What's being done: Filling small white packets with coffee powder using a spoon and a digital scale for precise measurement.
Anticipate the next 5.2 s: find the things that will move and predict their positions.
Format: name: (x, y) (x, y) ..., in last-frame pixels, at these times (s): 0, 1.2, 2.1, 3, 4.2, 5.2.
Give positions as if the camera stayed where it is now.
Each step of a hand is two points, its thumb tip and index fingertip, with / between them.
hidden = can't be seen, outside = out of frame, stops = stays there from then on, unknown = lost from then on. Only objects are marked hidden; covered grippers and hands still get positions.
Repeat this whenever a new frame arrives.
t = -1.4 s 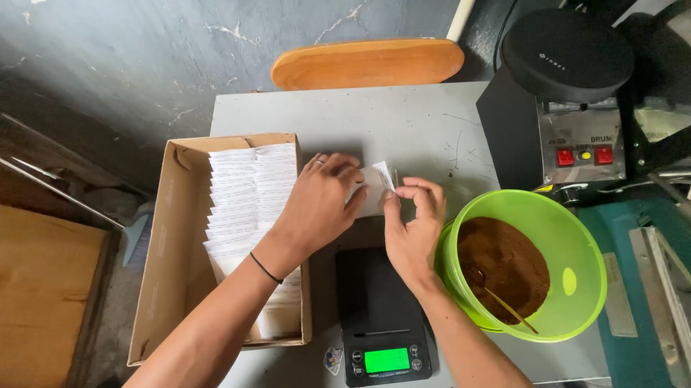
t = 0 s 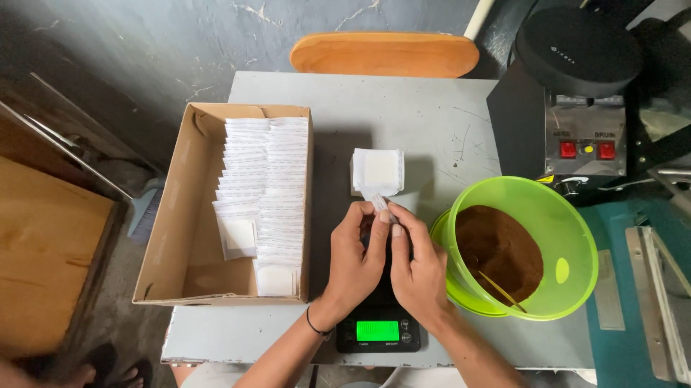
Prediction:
small white filter packet: (378, 204) (374, 218) (374, 219) (374, 220) (373, 217) (383, 235)
left hand: (385, 216)/(387, 219) (389, 236)/(386, 234) (385, 231)/(386, 236) (380, 238)/(380, 241) (376, 241)/(375, 239) (357, 236)/(362, 214)
right hand: (399, 229)/(393, 206) (402, 243)/(395, 227) (400, 243)/(392, 226) (400, 236)/(396, 232) (395, 236)/(388, 229) (398, 253)/(393, 253)

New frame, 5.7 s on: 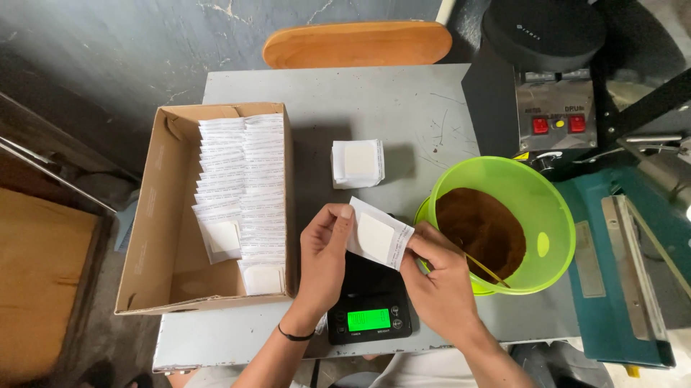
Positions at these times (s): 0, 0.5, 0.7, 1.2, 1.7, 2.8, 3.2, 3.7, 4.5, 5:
small white filter packet: (378, 234) (394, 229) (394, 228) (384, 240) (394, 247) (429, 215) (435, 199) (423, 212) (426, 217) (426, 221)
long gold spoon: (485, 268) (485, 268) (485, 268) (485, 268) (485, 268) (480, 269) (475, 247) (501, 189) (478, 210) (490, 208)
left hand: (346, 212)/(357, 224) (351, 229)/(361, 234) (351, 253)/(339, 207) (381, 254)/(380, 211) (385, 255)/(392, 220) (438, 233)/(429, 197) (446, 216)/(430, 175) (431, 229)/(421, 193) (440, 238)/(420, 198) (440, 243)/(418, 202)
right hand: (402, 248)/(386, 246) (425, 242)/(413, 265) (426, 241)/(417, 258) (403, 251)/(406, 261) (383, 270)/(396, 248) (495, 248)/(528, 271) (507, 248)/(510, 265) (527, 180)/(518, 184) (503, 193)/(486, 206) (527, 186)/(508, 199)

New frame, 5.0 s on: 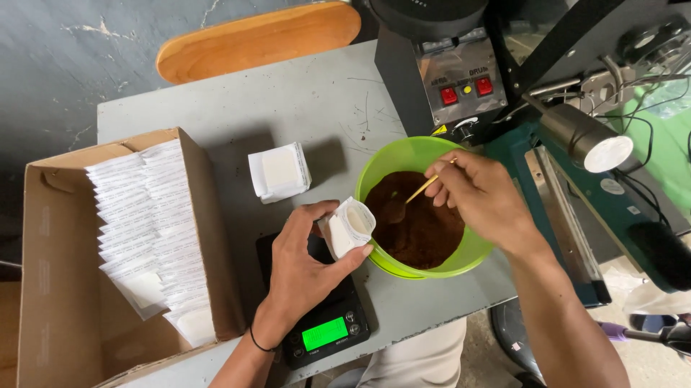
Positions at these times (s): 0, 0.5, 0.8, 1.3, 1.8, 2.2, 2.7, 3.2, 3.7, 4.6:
long gold spoon: (422, 189) (428, 185) (385, 214) (424, 181) (402, 204) (425, 186) (383, 206) (416, 182) (420, 206) (362, 232)
left hand: (366, 248)/(335, 209) (370, 251)/(342, 212) (371, 251)/(347, 216) (365, 246)/(342, 215) (366, 250)/(339, 207) (367, 250)/(338, 209) (365, 249)/(341, 215) stops
right hand: (442, 166)/(428, 183) (464, 153)/(444, 171) (407, 198)/(389, 205) (470, 154)/(447, 160) (413, 186)/(402, 200) (454, 158)/(436, 168) (409, 184)/(393, 190) (452, 161)/(439, 164) (432, 182)/(425, 195) (399, 233)/(374, 233)

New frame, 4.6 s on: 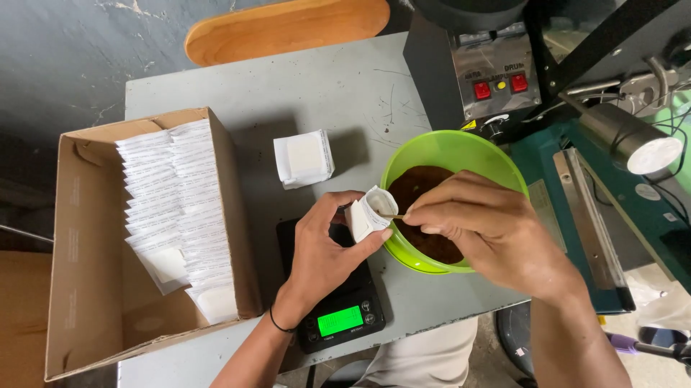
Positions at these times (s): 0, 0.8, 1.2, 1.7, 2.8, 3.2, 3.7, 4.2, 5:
small white filter packet: (370, 214) (333, 241) (331, 250) (319, 256) (335, 249) (343, 242) (364, 234) (372, 234) (360, 230)
long gold spoon: (399, 217) (421, 205) (412, 207) (409, 208) (416, 194) (438, 186) (414, 232) (405, 220) (434, 189)
left hand: (385, 231)/(364, 201) (345, 258)/(326, 228) (345, 270)/(316, 226) (303, 269)/(291, 228) (323, 273)/(319, 219) (343, 263)/(338, 218) (367, 252)/(361, 211) (367, 252)/(366, 212) (363, 247)/(354, 212)
right hand: (436, 220)/(410, 219) (438, 192)/(430, 190) (427, 194)/(420, 191) (423, 191)/(417, 192) (439, 196)/(425, 190) (464, 182)/(454, 180) (457, 235)/(440, 225) (430, 204)/(417, 209) (453, 187)/(444, 184)

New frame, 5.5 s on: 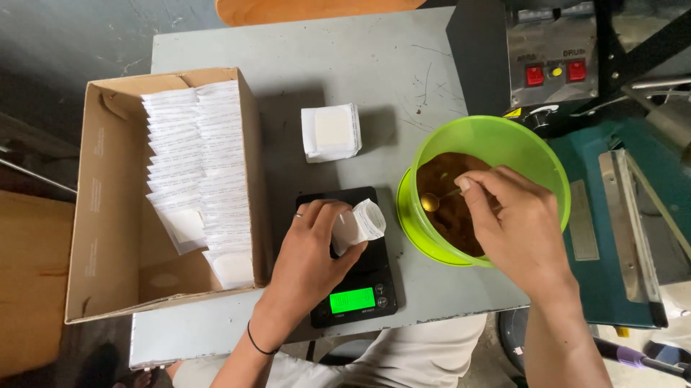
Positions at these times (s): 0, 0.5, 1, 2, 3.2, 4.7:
small white filter packet: (357, 225) (351, 229) (349, 230) (356, 229) (400, 218) (383, 214)
long gold spoon: (450, 194) (447, 197) (442, 203) (450, 195) (477, 227) (454, 183)
left hand: (359, 244)/(348, 212) (364, 244)/(338, 202) (339, 239)/(325, 206) (353, 253)/(343, 198) (399, 232)/(396, 199) (384, 232)/(374, 200)
right hand: (469, 184)/(460, 181) (463, 187)/(458, 185) (456, 194)/(452, 189) (475, 185)/(465, 183) (543, 246)/(523, 233) (471, 183)/(464, 175)

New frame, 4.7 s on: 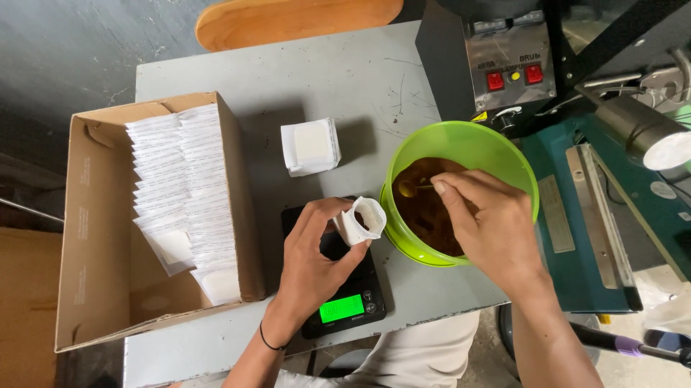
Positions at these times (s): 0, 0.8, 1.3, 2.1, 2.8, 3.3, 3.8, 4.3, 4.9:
small white filter packet: (361, 221) (371, 221) (341, 231) (336, 239) (336, 239) (343, 236) (349, 231) (367, 216) (367, 218)
long gold spoon: (425, 186) (441, 199) (445, 186) (423, 203) (428, 198) (429, 197) (437, 190) (445, 188) (409, 215)
left hand: (364, 238)/(351, 208) (377, 240)/(364, 208) (346, 251)/(334, 212) (306, 254)/(304, 227) (348, 262)/(316, 213) (341, 262)/(325, 209) (345, 252)/(339, 212) (371, 239)/(359, 204) (372, 240)/(359, 206)
right hand: (440, 186)/(433, 179) (493, 188)/(481, 183) (486, 183)/(478, 177) (442, 194)/(436, 190) (450, 190)/(445, 185) (454, 188)/(446, 184) (451, 185)/(445, 178) (470, 180)/(462, 179) (435, 237)/(430, 226)

